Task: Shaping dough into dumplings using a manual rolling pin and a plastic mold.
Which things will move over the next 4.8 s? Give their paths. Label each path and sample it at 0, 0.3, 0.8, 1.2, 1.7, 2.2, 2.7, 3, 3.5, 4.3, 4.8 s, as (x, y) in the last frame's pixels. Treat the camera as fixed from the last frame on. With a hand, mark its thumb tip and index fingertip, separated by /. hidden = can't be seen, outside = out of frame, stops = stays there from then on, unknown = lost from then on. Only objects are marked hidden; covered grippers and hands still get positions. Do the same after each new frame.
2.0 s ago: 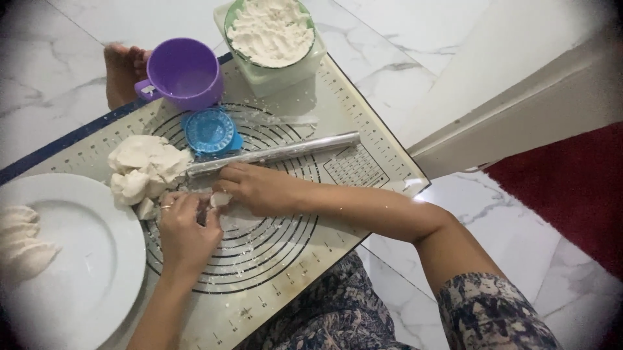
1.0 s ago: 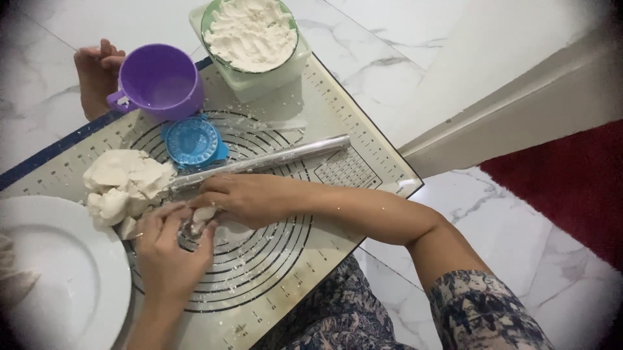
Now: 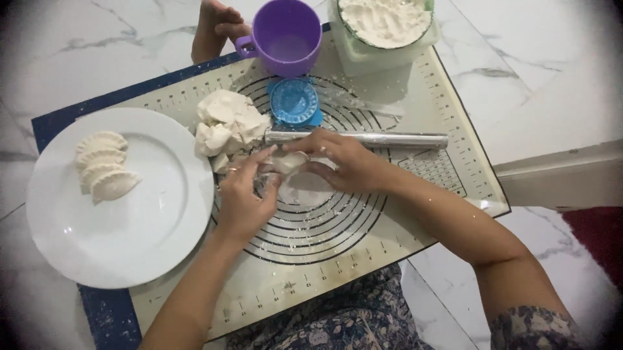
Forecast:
left hand: (281, 175)/(274, 154) (282, 179)/(278, 151) (280, 179)/(274, 171) (278, 169)/(270, 151) (284, 186)/(277, 158) (273, 174)/(274, 165) (286, 187)/(277, 158) (283, 177)/(277, 157) (289, 182)/(278, 159) (277, 167)/(278, 166) (283, 174)/(278, 163)
right hand: (304, 168)/(289, 151) (299, 171)/(285, 152) (296, 173)/(295, 169) (295, 182)/(278, 146) (291, 176)/(283, 150) (288, 166)/(281, 159) (299, 175)/(277, 146) (293, 179)/(278, 150) (295, 182)/(285, 156) (285, 171)/(280, 164) (296, 174)/(279, 153)

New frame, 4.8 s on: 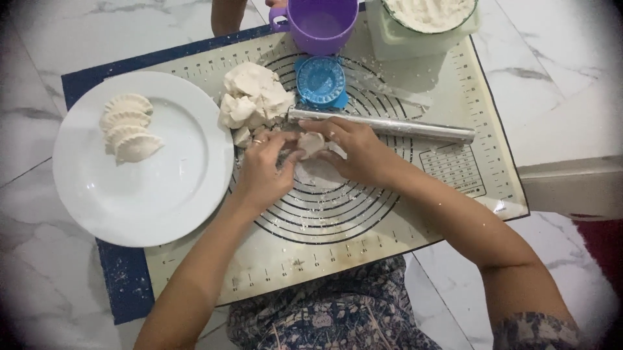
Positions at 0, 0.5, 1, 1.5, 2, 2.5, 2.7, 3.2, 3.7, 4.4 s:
small piece of white dough: (311, 144) (313, 148) (310, 150) (305, 153) (301, 151) (311, 142) (312, 150) (310, 156) (310, 150) (305, 155)
left hand: (302, 152)/(298, 141) (307, 162)/(303, 139) (302, 162)/(303, 147) (301, 158)/(299, 143) (293, 151)/(297, 151) (311, 165)/(300, 126) (309, 169)/(306, 134) (305, 159)/(308, 148) (307, 156)/(297, 141) (310, 167)/(300, 150)
right hand: (315, 152)/(302, 128) (317, 160)/(313, 137) (311, 162)/(315, 146) (308, 161)/(311, 151) (304, 152)/(307, 152) (314, 157)/(312, 130) (319, 158)/(312, 138) (314, 152)/(317, 151) (314, 163)/(300, 138) (313, 162)/(309, 150)

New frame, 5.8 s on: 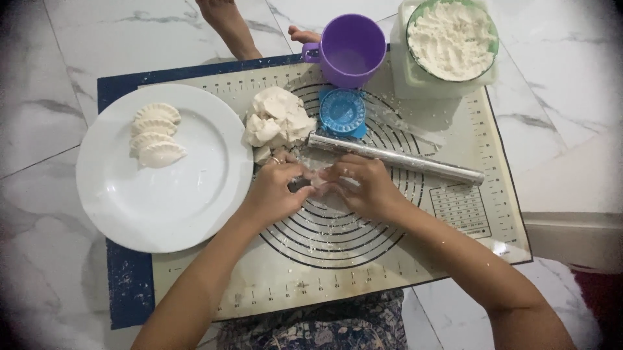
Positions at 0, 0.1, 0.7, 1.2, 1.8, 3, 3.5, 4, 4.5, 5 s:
left hand: (314, 191)/(310, 183) (310, 187)/(310, 180) (315, 186)/(311, 166) (315, 187)/(310, 169) (312, 184)/(309, 167) (313, 184)/(312, 165) (308, 193)/(309, 164) (305, 192)/(309, 166) (312, 193)/(306, 174) (313, 188)/(309, 182)
right hand: (326, 185)/(325, 182) (326, 185)/(325, 187) (330, 181)/(320, 164) (326, 180)/(326, 174) (326, 179)/(320, 169) (323, 182)/(321, 177) (317, 194)/(319, 183) (313, 195)/(318, 191) (322, 192)/(321, 177) (322, 187)/(323, 188)

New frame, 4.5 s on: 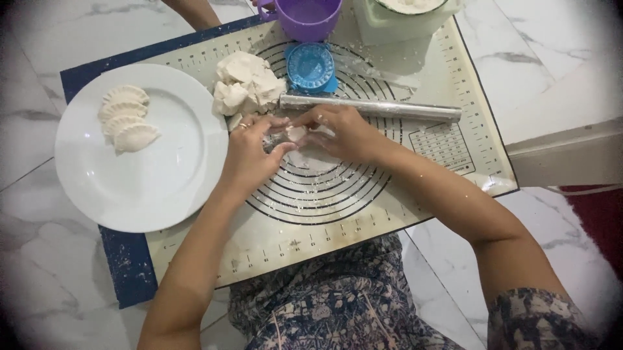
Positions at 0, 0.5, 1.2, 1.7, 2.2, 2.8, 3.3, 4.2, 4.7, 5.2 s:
left hand: (294, 148)/(284, 128) (294, 142)/(289, 136) (294, 140)/(287, 128) (293, 141)/(292, 132) (293, 138)/(288, 112) (301, 145)/(292, 125) (300, 143)/(291, 123) (292, 148)/(287, 116) stops

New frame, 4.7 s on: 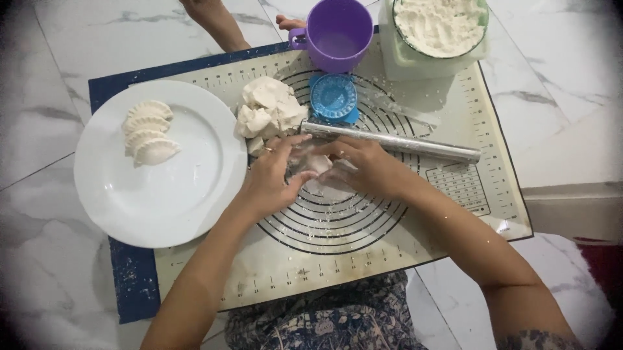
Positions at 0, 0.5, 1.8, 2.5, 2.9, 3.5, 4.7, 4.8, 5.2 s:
small piece of white dough: (318, 163) (320, 160) (311, 161) (316, 162) (312, 162) (314, 164) (313, 173) (328, 175) (328, 175)
left hand: (315, 176)/(306, 139) (312, 175)/(308, 143) (312, 174)/(307, 155) (310, 176)/(308, 154) (311, 181)/(309, 154) (316, 176)/(309, 159) (313, 174)/(304, 167) (293, 158)/(281, 137) (202, 165)/(182, 152)
right hand: (320, 176)/(314, 153) (318, 168)/(323, 160) (319, 164)/(319, 162) (331, 186)/(327, 181) (321, 167)/(319, 163) (327, 175)/(322, 171) (319, 179)/(324, 167) (319, 185)/(313, 152) (249, 167)/(248, 107)

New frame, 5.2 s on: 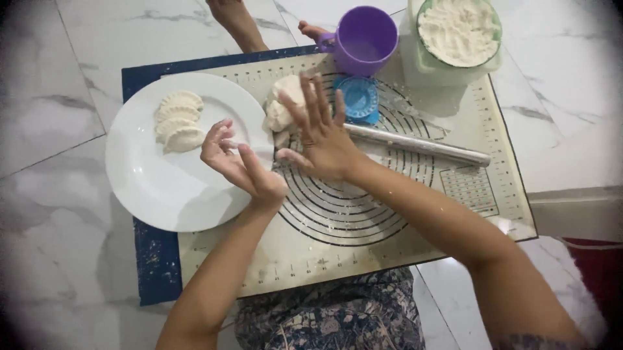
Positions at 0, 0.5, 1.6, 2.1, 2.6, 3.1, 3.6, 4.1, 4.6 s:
metal rolling pin: (401, 141) (401, 141) (386, 169) (372, 167) (367, 162) (366, 159) (366, 158) (367, 176) (364, 183)
left hand: (241, 143)/(221, 128) (245, 137)/(227, 117) (361, 185)/(345, 162) (363, 133)/(327, 82) (365, 139)/(336, 81) (362, 134)/(325, 82) (359, 137)/(320, 84) (363, 166)/(322, 112) (365, 185)/(320, 128)
right hand: (276, 152)/(281, 91) (276, 149)/(285, 91) (397, 173)/(398, 157) (383, 138)/(387, 105) (375, 134)/(388, 95) (378, 124)/(389, 88) (372, 125)/(386, 86) (376, 153)/(389, 115) (377, 169)/(390, 128)

